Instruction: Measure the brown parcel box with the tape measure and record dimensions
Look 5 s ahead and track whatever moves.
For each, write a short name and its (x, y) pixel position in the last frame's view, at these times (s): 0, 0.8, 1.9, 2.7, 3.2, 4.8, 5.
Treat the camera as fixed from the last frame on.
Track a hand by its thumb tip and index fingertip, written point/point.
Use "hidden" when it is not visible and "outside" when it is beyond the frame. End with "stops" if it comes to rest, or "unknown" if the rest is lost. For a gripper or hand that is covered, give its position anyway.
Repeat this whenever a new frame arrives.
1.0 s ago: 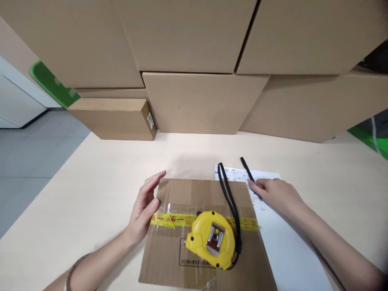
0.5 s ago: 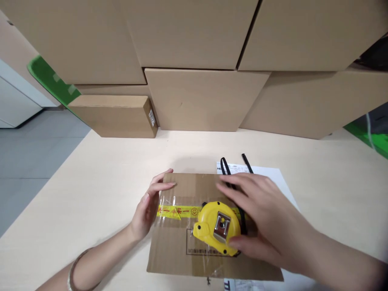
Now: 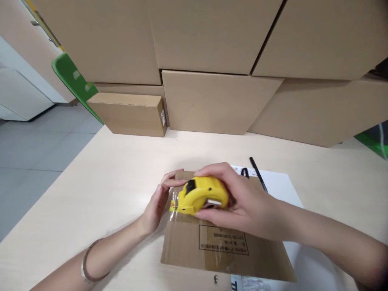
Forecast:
yellow tape measure: (204, 196) (281, 208) (187, 192) (259, 281) (241, 160) (268, 249) (287, 174)
left hand: (161, 183)/(182, 184) (172, 200)/(182, 184) (164, 183)/(182, 184) (228, 286)/(229, 245) (227, 283)/(271, 273) (210, 239)/(221, 230) (184, 178)/(178, 169)
right hand: (197, 221)/(191, 182) (275, 220)/(266, 201) (190, 211)/(187, 190) outside/(253, 269) (245, 167)/(232, 147) outside/(263, 228) (272, 175)/(288, 176)

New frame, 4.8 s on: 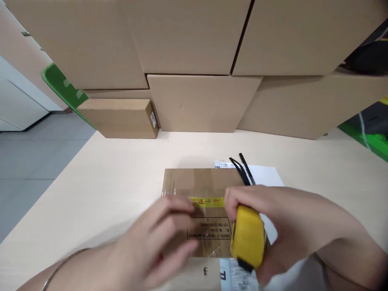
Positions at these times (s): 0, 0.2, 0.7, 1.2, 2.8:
brown parcel box with yellow tape: (209, 210) (209, 210) (202, 198) (206, 182) (210, 192)
yellow tape measure: (247, 237) (266, 166) (272, 170) (262, 135) (243, 178)
left hand: (189, 229)/(199, 220) (171, 176)/(168, 168) (161, 161)/(176, 157) (163, 220)/(153, 154) (163, 230)/(151, 174)
right hand: (255, 278)/(240, 217) (249, 167)/(265, 168) (255, 168)/(265, 173) (259, 125)/(260, 134) (227, 198)/(228, 178)

